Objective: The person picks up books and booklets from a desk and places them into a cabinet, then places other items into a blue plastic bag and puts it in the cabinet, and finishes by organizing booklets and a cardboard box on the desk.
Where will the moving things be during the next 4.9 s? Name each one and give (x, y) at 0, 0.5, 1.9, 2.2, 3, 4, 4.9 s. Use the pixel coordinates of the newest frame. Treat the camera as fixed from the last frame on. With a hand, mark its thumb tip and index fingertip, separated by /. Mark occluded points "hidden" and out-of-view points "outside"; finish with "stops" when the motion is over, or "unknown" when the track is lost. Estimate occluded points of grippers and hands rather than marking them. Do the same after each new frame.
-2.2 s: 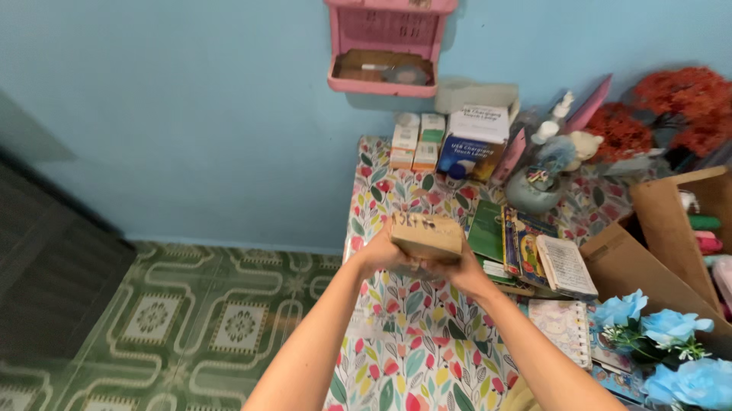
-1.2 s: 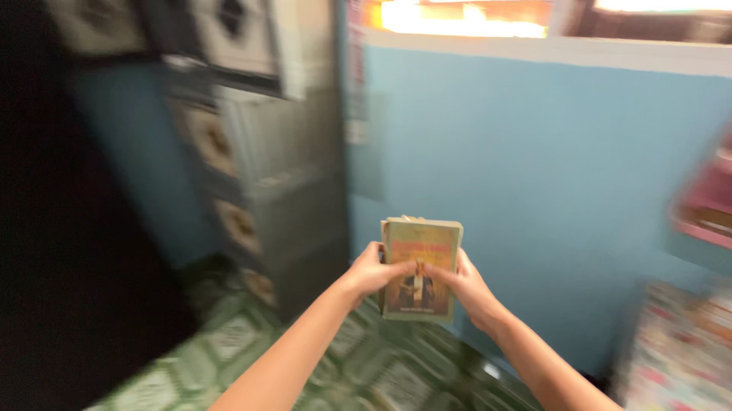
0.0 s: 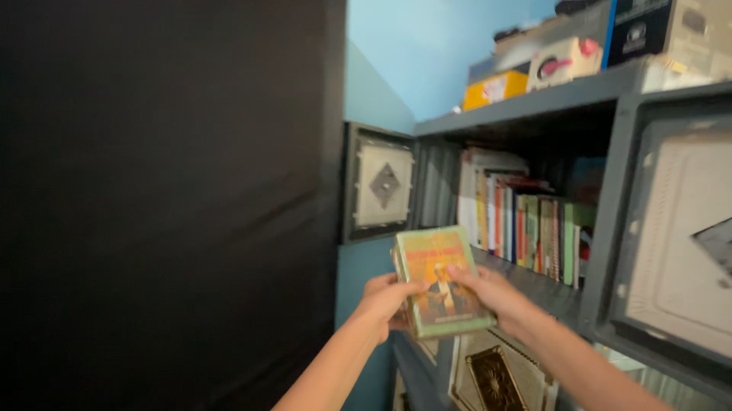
stack of old books with green-orange cover: (443, 282) (515, 229) (559, 252) (555, 258) (565, 262) (564, 258) (461, 216)
left hand: (426, 285)/(422, 283) (507, 233)/(506, 232) (564, 263)/(566, 253) (561, 262)/(566, 259) (553, 257)/(562, 247) (554, 277)/(563, 255) (493, 210)/(497, 210)
right hand: (448, 270)/(446, 280) (526, 219)/(527, 228) (601, 268)/(604, 276) (580, 287)/(601, 275) (603, 303)/(627, 289) (598, 309)/(629, 295) (496, 220)/(499, 221)

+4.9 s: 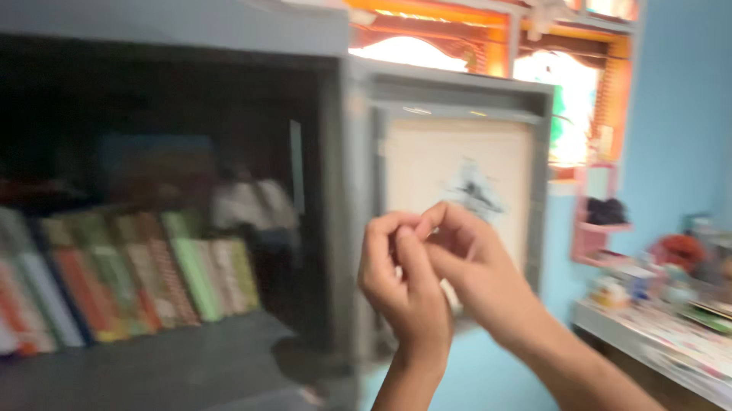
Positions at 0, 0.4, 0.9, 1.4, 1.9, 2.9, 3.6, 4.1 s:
books with blue illustrated cover: hidden hidden hidden hidden (716, 280) (657, 291) (644, 305) (639, 323)
green Buku Izin booklet: hidden hidden (664, 309) (664, 309) (664, 309) (664, 309) (664, 309) (637, 315)
left hand: (403, 228)/(416, 224) outside outside outside (700, 268)/(700, 279) (644, 295)/(640, 307) (626, 308)/(627, 309) (621, 324)/(617, 333)
right hand: (411, 245)/(416, 245) outside outside outside (729, 279)/(721, 280) (655, 298)/(653, 295) (629, 300)/(625, 304) (627, 311)/(623, 312)

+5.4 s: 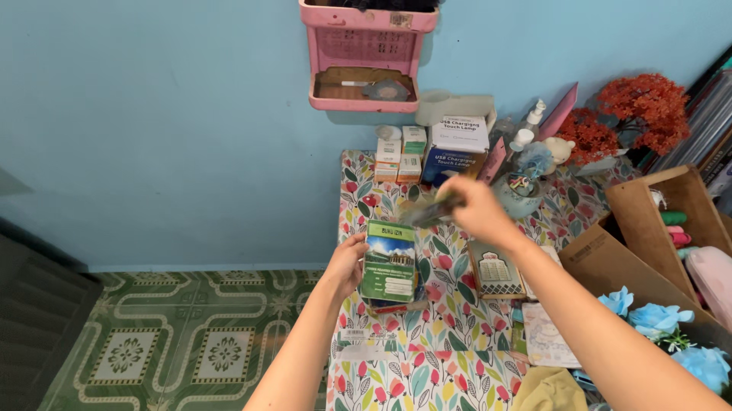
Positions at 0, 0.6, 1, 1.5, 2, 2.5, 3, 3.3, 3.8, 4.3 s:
green Buku Izin booklet: (429, 211) (406, 247) (402, 267) (413, 273) (404, 310) stops
small gray-green ornamented book: (496, 272) (496, 272) (496, 272) (496, 272) (492, 278) (505, 288) (472, 277) (450, 280) (428, 311) (398, 309)
small coverless white book: (547, 263) (547, 263) (547, 263) (547, 263) (547, 263) (549, 277) (520, 252) (456, 247) (407, 269) (405, 271)
light green cartoon notebook: hidden hidden hidden hidden hidden hidden (555, 289) (555, 289) (555, 289) (533, 277)
left hand: (367, 244)/(375, 233) (377, 235)/(383, 224) (375, 266)/(374, 257) (406, 262)/(382, 234) (485, 270)/(483, 274) (484, 281)/(476, 278) (434, 265)/(451, 266) (398, 238)/(434, 241) (396, 246)/(393, 248) (398, 252)/(374, 259)
right hand: (447, 207)/(439, 199) (411, 230)/(421, 215) (408, 258)/(420, 246) (442, 239)/(453, 232) (510, 280)/(507, 275) (540, 278)/(569, 265) (522, 249)/(515, 245) (460, 239)/(455, 230) (418, 258)/(417, 253) (528, 287)/(553, 278)

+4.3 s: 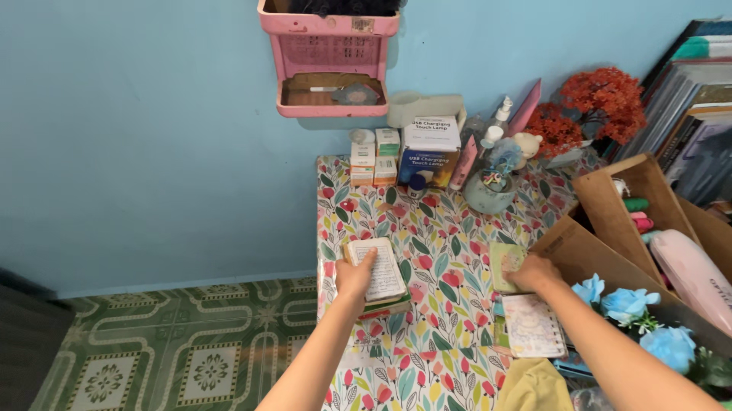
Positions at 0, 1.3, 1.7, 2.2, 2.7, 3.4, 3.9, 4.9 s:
small gray-green ornamented book: (377, 298) (377, 298) (377, 298) (377, 298) (377, 298) (377, 298) (352, 307) (425, 228)
small coverless white book: (377, 268) (363, 281) (363, 281) (363, 281) (363, 281) (363, 281) (363, 297) (425, 232)
light green cartoon notebook: (507, 266) (453, 274) (436, 283) (390, 246) (380, 240) (383, 273) (371, 292) (425, 235)
pastel spiral notebook: (533, 325) (530, 326) (483, 281) (422, 223) (423, 235) (389, 239) (372, 262) (426, 246)
left hand: (374, 250)/(353, 259) (431, 262)/(429, 242) (410, 245)/(427, 248) (373, 241)/(382, 227) (362, 228)/(363, 213) (345, 235)/(358, 257) (363, 248)/(366, 261) (420, 263)/(408, 231)
right hand: (504, 277)/(528, 266) (523, 303)/(507, 283) (471, 254)/(456, 238) (440, 235)/(433, 230) (419, 241)/(415, 237) (393, 242)/(391, 228) (380, 262)/(377, 253) (432, 263)/(435, 229)

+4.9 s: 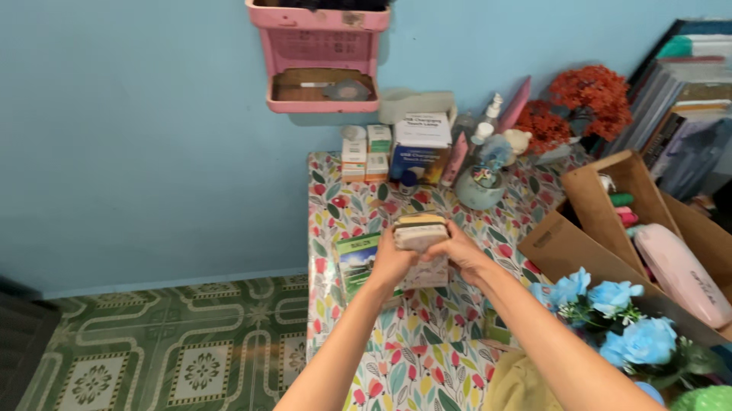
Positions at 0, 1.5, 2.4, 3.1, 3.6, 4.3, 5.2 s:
books with blue illustrated cover: hidden hidden (360, 263) (392, 238) (399, 240) outside hidden
green Buku Izin booklet: (360, 266) (360, 266) (385, 266) (396, 256) (402, 258) (73, 283) hidden
small gray-green ornamented book: (420, 219) (467, 284) (471, 280) (471, 280) (471, 280) hidden hidden
pastel spiral notebook: (421, 240) (459, 254) (464, 251) (464, 251) (464, 251) hidden hidden
left hand: (415, 257)/(403, 226) (432, 242)/(417, 240) (363, 262)/(359, 246) (374, 265)/(373, 238) (383, 265)/(380, 244) (18, 316)/(19, 294) unknown
right hand: (427, 257)/(431, 224) (464, 251)/(460, 257) (389, 266)/(397, 250) (397, 259)/(404, 231) (414, 261)/(414, 245) (76, 271)/(87, 253) unknown

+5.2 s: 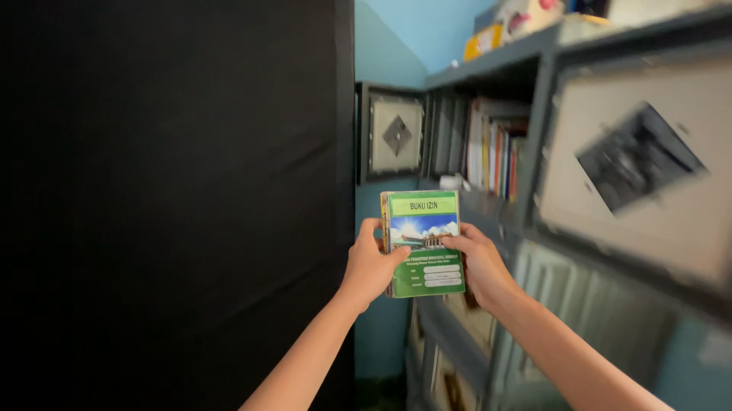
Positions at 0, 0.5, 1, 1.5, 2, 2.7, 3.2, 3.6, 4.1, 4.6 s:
books with blue illustrated cover: (387, 240) (409, 175) (496, 176) (584, 214) (604, 235) (589, 230) (594, 230) stops
green Buku Izin booklet: (426, 243) (432, 184) (503, 182) (584, 206) (601, 233) (591, 230) (599, 232) (607, 231) stops
left hand: (407, 250)/(388, 228) (415, 192)/(407, 178) (470, 181)/(466, 171) (543, 209)/(541, 197) (544, 218)/(552, 214) (523, 210)/(540, 186) (513, 208)/(525, 180) (512, 210)/(523, 179) (497, 182)/(498, 166) (474, 172)/(476, 165)
right hand: (446, 237)/(441, 228) (444, 181)/(444, 173) (501, 173)/(510, 163) (538, 217)/(563, 208) (555, 235)/(579, 227) (553, 225)/(572, 218) (571, 232)/(588, 228) (585, 236)/(601, 231) (527, 187)/(533, 177) (488, 176)/(483, 173)

